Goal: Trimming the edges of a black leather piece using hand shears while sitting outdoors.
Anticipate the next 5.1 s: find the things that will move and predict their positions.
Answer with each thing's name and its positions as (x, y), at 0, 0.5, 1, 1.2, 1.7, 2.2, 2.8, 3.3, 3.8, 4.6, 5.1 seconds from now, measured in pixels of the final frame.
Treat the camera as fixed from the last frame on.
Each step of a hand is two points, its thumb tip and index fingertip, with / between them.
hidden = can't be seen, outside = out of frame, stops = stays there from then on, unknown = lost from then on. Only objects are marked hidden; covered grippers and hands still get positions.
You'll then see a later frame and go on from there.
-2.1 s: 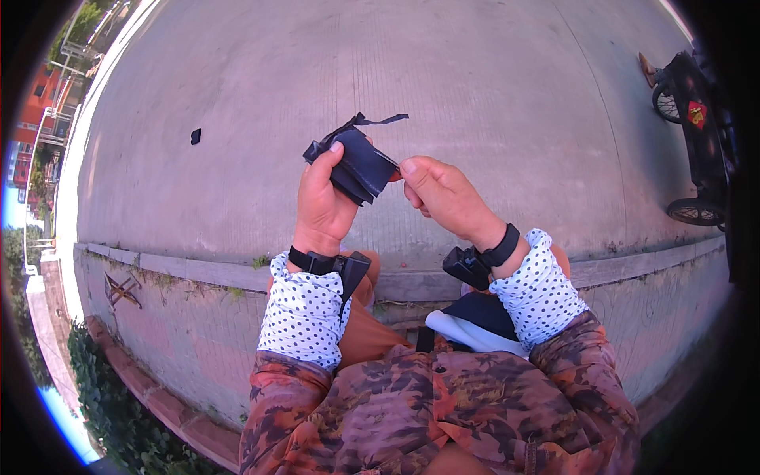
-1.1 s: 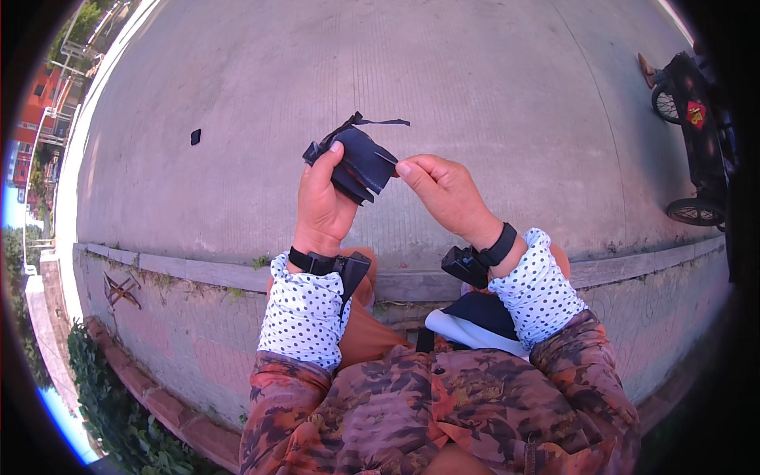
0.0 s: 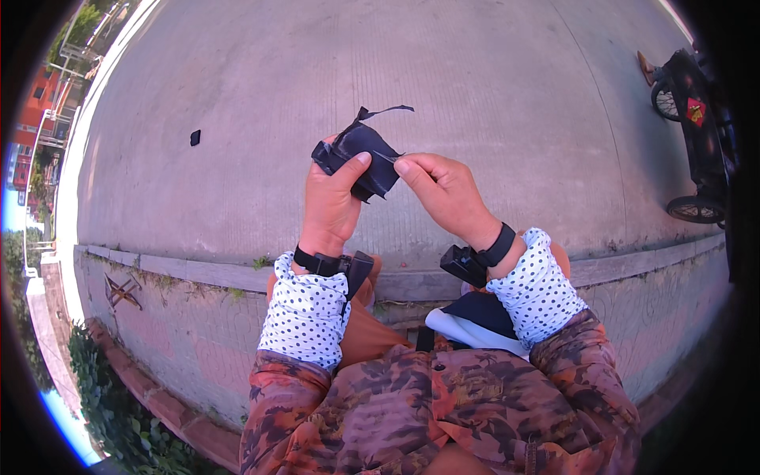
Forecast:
black leather piece: (363, 154) (368, 158) (367, 164) (367, 166) (381, 168) (379, 169) (380, 165) (389, 173) (399, 167) (385, 175) (389, 176)
small hand shears: (393, 162) (398, 158) (395, 165) (395, 165) (395, 160) (399, 156) (397, 158) (401, 154) (414, 150) (395, 155) (403, 154)
left hand: (365, 154)/(353, 136) (373, 157)/(360, 136) (361, 150)/(358, 140) (357, 148)/(355, 143) (370, 151)/(370, 145) (363, 145)/(369, 145) (361, 145)/(379, 144) (377, 151)/(386, 152) (380, 145)/(399, 142) (369, 155)/(385, 150) (377, 157)/(388, 157)
right hand: (402, 167)/(398, 168) (406, 161)/(401, 167) (404, 168)/(402, 174) (403, 170)/(402, 173) (405, 163)/(400, 166) (407, 160)/(402, 168) (405, 161)/(400, 168) (411, 161)/(405, 171) (422, 152)/(417, 167) (406, 156)/(398, 162) (409, 158)/(402, 171)

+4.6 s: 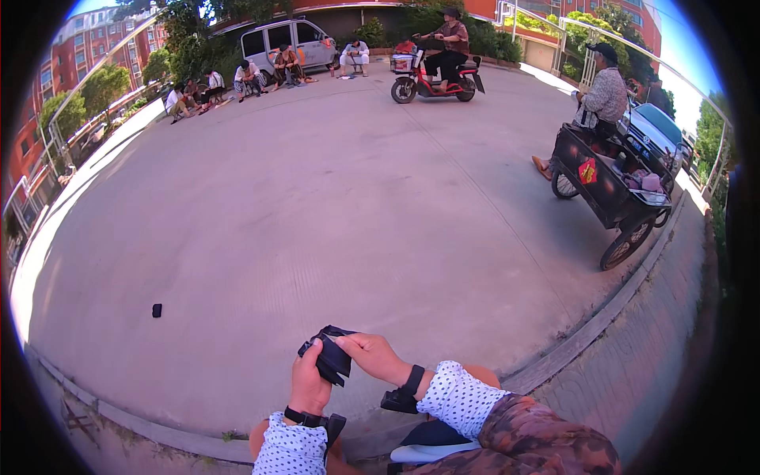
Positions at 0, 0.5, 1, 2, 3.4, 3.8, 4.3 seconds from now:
black leather piece: (329, 355) (332, 355) (334, 355) (299, 344) (300, 342) (302, 348) (297, 345)
left hand: (315, 342)/(326, 337) (321, 343)/(329, 342) (325, 346)/(332, 344) (286, 336)/(294, 332) (287, 334)/(294, 331) (288, 337)/(298, 331) (278, 333)/(290, 330)

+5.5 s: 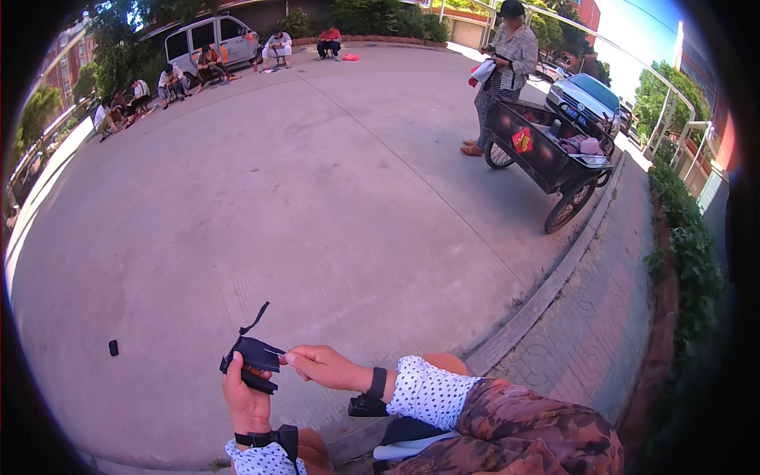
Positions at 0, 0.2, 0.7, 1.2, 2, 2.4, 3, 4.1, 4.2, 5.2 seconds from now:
black leather piece: (254, 359) (256, 359) (253, 356) (262, 370) (303, 399) (306, 404) (311, 397) (313, 373) (314, 375) (304, 377)
small hand shears: (279, 354) (282, 357) (289, 349) (286, 343) (301, 360) (307, 360) (311, 356) (318, 334) stops
left hand: (233, 352)/(241, 350) (234, 351)/(243, 348) (232, 353)/(242, 347) (243, 360)/(253, 355) (297, 388)/(300, 381) (305, 389)/(306, 382) (311, 381)/(311, 374) (310, 356)/(311, 351) (308, 356)/(309, 352) (298, 358)/(299, 353)
right hand: (290, 356)/(283, 365) (292, 356)/(284, 365) (300, 355)/(291, 364) (286, 356)/(284, 347) (304, 372)/(304, 372) (311, 373)/(307, 372) (316, 370)/(311, 367) (317, 343)/(312, 343) (317, 344)/(312, 343) (313, 349)/(307, 345)

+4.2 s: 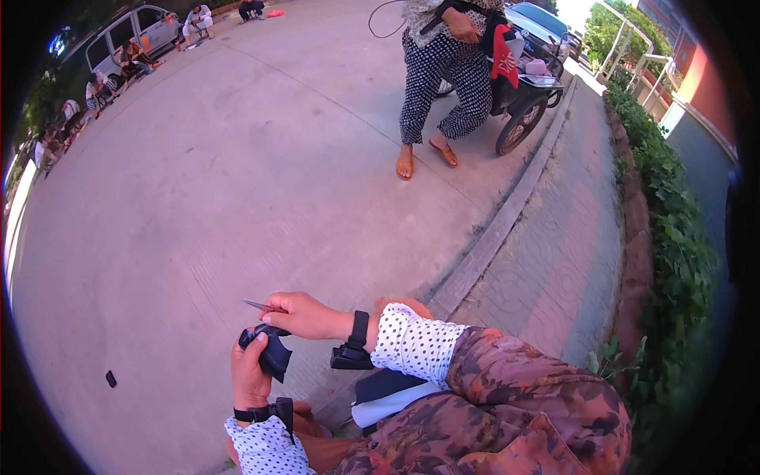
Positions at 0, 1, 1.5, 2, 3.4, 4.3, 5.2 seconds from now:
black leather piece: (272, 351) (262, 356) (263, 356) (268, 350) (269, 363) (270, 355) (223, 353)
small hand shears: (264, 308) (262, 310) (264, 297) (272, 295) (268, 302) (256, 298) (258, 325)
left hand: (261, 334)/(262, 329) (251, 339)/(251, 332) (251, 338)/(252, 334) (256, 334)/(256, 328) (255, 348)/(255, 340) (255, 337)/(262, 328) (206, 342)/(208, 328)
right hand: (267, 319)/(263, 318) (264, 324)/(258, 321) (266, 313)/(259, 312) (273, 312)/(267, 312) (270, 319)/(263, 318) (258, 318)/(257, 316) (261, 312)/(263, 337)

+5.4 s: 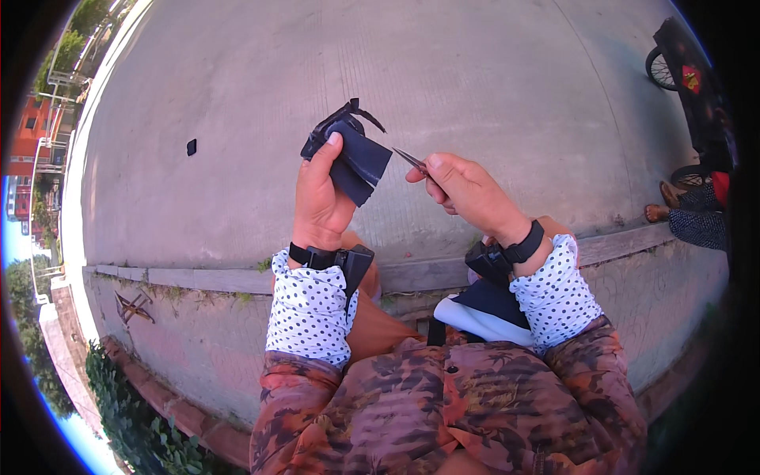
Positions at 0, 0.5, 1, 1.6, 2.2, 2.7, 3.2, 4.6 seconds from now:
black leather piece: (351, 157) (369, 159) (374, 156) (373, 155) (383, 158) (364, 151) (388, 156) (398, 157)
small hand shears: (417, 165) (410, 164) (409, 161) (412, 159) (410, 156) (405, 161) (411, 154) (416, 148)
left hand: (335, 136)/(345, 123) (354, 138)/(363, 130) (357, 135)/(367, 128) (357, 134)/(367, 126) (369, 135)/(378, 130) (347, 132)/(359, 125) (377, 136)/(384, 131) (391, 142)/(388, 134)
right hand: (433, 158)/(415, 184) (422, 164)/(406, 182) (418, 166)/(414, 172) (421, 164)/(417, 170) (419, 162)/(417, 168) (418, 170)/(413, 176) (421, 160)/(417, 163) (426, 156)/(420, 163)

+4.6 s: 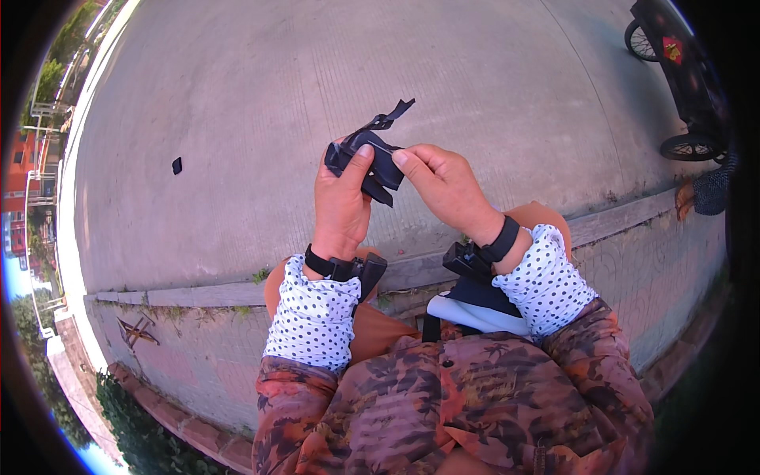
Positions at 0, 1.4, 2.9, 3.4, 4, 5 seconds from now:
black leather piece: (373, 163) (377, 160) (381, 160) (386, 161) (384, 163) (332, 159)
small hand shears: (391, 152) (392, 152) (397, 147) (398, 148) (397, 145) (389, 175)
left hand: (364, 149)/(361, 141) (360, 147)/(368, 138) (368, 147)/(369, 138) (373, 148)/(372, 141) (372, 153)/(379, 144) (304, 148)/(318, 135)
right hand: (400, 160)/(396, 167) (401, 158)/(399, 161) (404, 155)/(398, 162) (406, 153)/(399, 159) (408, 151)/(400, 162) (401, 173)/(385, 190)

